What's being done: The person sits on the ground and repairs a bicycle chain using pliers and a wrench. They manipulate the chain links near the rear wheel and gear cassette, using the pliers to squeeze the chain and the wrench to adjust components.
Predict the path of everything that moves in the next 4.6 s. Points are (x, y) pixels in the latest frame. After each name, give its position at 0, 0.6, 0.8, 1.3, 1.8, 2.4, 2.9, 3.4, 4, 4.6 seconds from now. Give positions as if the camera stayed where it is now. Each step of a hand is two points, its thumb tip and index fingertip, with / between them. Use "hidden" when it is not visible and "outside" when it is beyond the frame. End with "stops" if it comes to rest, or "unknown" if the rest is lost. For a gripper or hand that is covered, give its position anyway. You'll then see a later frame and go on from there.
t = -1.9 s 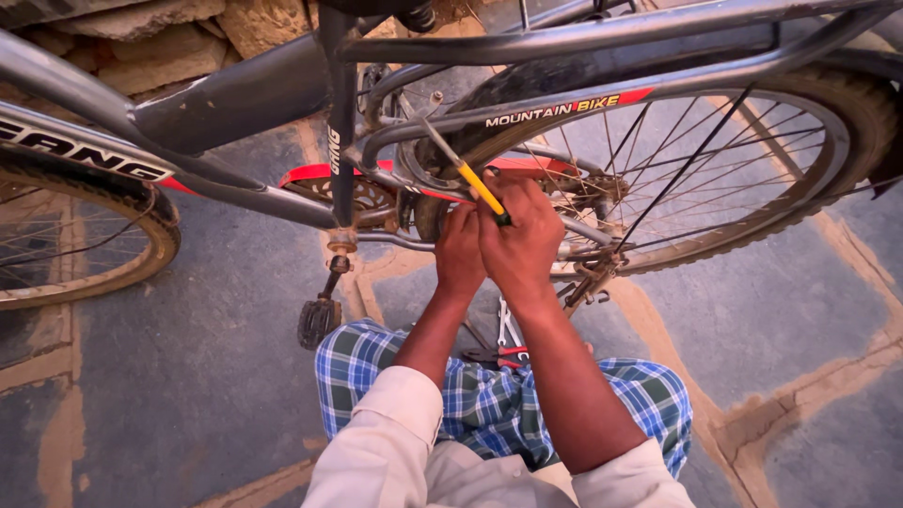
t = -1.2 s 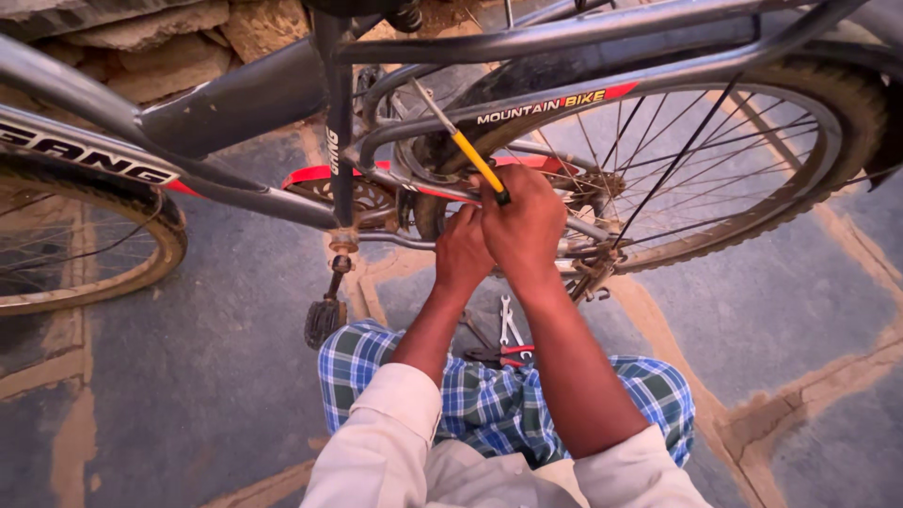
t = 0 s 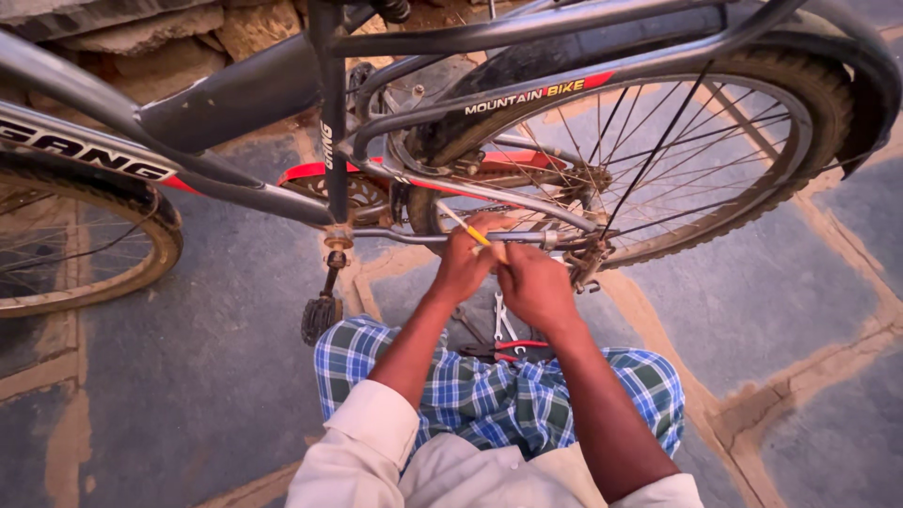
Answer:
left hand: (497, 244)/(509, 225) (487, 221)/(493, 214) (489, 223)/(498, 219) (491, 226)/(495, 229) stops
right hand: (497, 267)/(507, 258) (456, 196)/(471, 129) (443, 190)/(443, 151) (448, 191)/(445, 154) (451, 186)/(446, 147) (446, 182)/(449, 142) (458, 190)/(451, 142) (453, 189)/(453, 143) (451, 189)/(448, 138) (450, 182)/(452, 127)

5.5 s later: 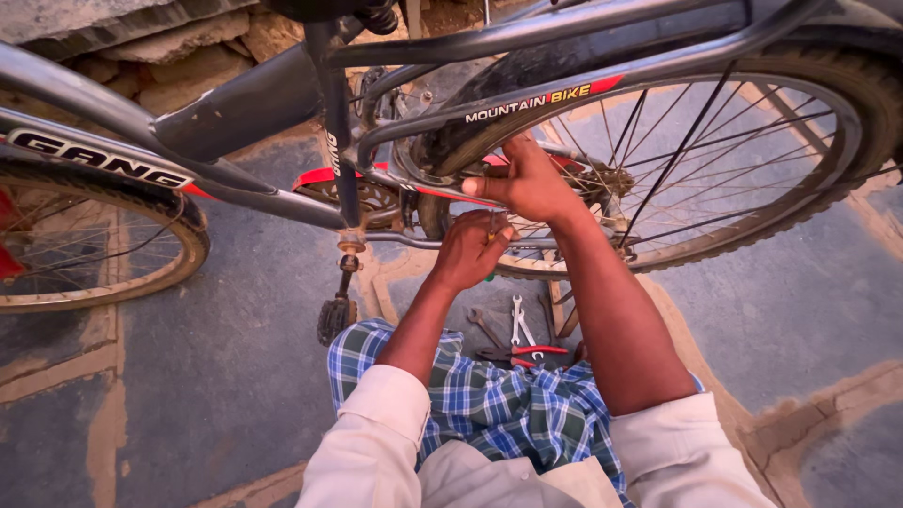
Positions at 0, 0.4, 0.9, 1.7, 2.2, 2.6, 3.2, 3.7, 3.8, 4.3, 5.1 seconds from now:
yellow-handled screwdriver: (491, 236) (490, 236) (491, 235) (492, 234) (494, 235) (498, 237) (498, 237) (495, 237) (495, 235) (498, 240) (477, 309)
left hand: (508, 230)/(507, 233) (510, 231)/(507, 234) (510, 228)/(511, 233) (510, 230)/(512, 231) (511, 230)/(516, 223) (509, 231)/(514, 225) (513, 228)/(517, 225) (512, 231)/(508, 230) (512, 231)/(508, 230) (516, 235)/(509, 234) (490, 301)/(497, 314)
right hand: (467, 189)/(466, 141) (464, 197)/(469, 133) (464, 195)/(471, 137) (462, 197)/(468, 127) (465, 190)/(475, 133) (468, 191)/(474, 134) (466, 191)/(477, 134) (467, 191)/(476, 125) (466, 186)/(474, 128) (468, 192)/(478, 133) (521, 337)/(526, 332)

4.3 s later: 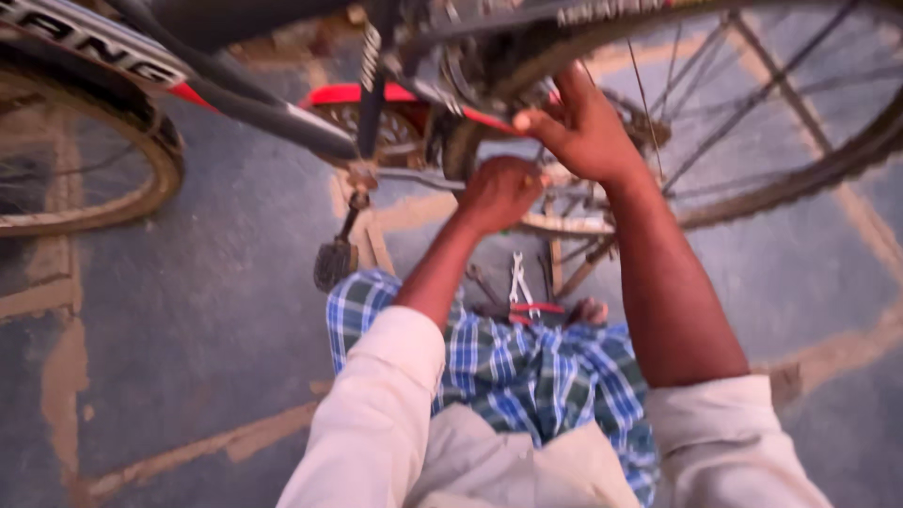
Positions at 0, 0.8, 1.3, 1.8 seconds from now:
yellow-handled screwdriver: (531, 181) (475, 258) (481, 304) hidden
silver open-ended wrench: (515, 278) (515, 269) (523, 254) (511, 116)
left hand: (548, 177)/(537, 176) (490, 251)/(494, 265) (478, 230)/(468, 216) (454, 80)/(433, 54)
right hand: (519, 118)/(533, 52) (515, 289)/(519, 285) (526, 272)/(526, 262) (523, 136)/(529, 108)

